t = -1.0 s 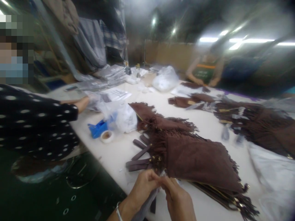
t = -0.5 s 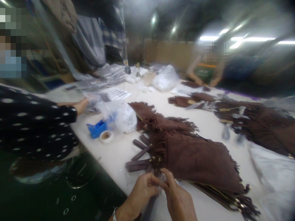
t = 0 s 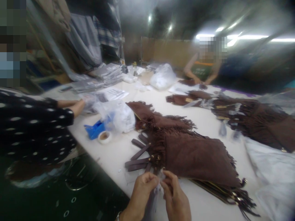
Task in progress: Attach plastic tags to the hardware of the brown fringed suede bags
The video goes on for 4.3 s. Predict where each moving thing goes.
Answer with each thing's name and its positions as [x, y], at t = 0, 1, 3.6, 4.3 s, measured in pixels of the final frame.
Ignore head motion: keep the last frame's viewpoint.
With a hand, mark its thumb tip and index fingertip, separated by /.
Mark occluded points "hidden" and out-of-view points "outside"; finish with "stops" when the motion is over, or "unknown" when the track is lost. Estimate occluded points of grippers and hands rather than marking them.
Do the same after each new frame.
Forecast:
brown fringed suede bag: [195, 157] [195, 157] [180, 164] [195, 170]
small clear plastic sleeve: [158, 186] [163, 176] hidden [182, 220]
left hand: [160, 178]/[158, 182] [159, 185]/[165, 186] unknown
right hand: [165, 183]/[165, 173] [161, 174]/[161, 186] [203, 196]/[191, 189] [201, 195]/[190, 195]

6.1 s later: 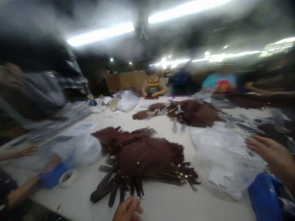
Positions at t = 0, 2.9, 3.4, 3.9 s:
small clear plastic sleeve: hidden hidden [236, 209] [221, 212]

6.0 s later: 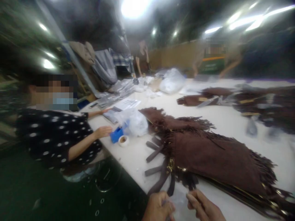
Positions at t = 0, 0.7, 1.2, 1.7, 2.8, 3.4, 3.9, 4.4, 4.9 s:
small clear plastic sleeve: [180, 203] [154, 176] [142, 162] [179, 198] [189, 214] [168, 201] [165, 197] stops
right hand: [192, 202]/[195, 215] [125, 142]/[119, 139] [137, 150]/[141, 154] [182, 196]/[183, 200] [195, 210]/outside [179, 172]/[180, 176] [179, 172]/[183, 183] stops

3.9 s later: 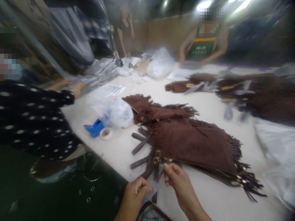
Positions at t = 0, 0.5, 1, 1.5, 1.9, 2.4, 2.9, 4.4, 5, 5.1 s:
small clear plastic sleeve: [150, 189] [151, 189] [151, 189] [153, 191] [162, 190] [168, 179] [168, 173] hidden [171, 169] [171, 173]
left hand: [150, 185]/[148, 192] [151, 185]/[149, 192] [151, 186]/[150, 192] [154, 186]/[153, 191] [163, 183]/[162, 185] [168, 172]/[166, 177] [166, 168]/[168, 165] unknown
right hand: [165, 164]/[168, 175] [165, 164]/[168, 174] [166, 164]/[168, 174] [165, 164]/[167, 174] [165, 165]/[169, 172] [173, 176]/[172, 180] [172, 166]/[171, 170] unknown

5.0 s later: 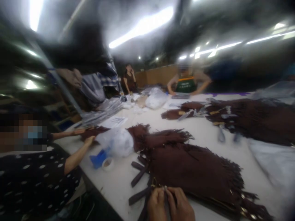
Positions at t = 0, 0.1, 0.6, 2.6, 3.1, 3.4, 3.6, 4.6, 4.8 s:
small clear plastic sleeve: [166, 200] [167, 205] [167, 204] hidden hidden [171, 207] [164, 208] [165, 205] [165, 205]
left hand: [163, 184]/[165, 186] [167, 192]/[168, 194] [166, 190]/[165, 193] unknown

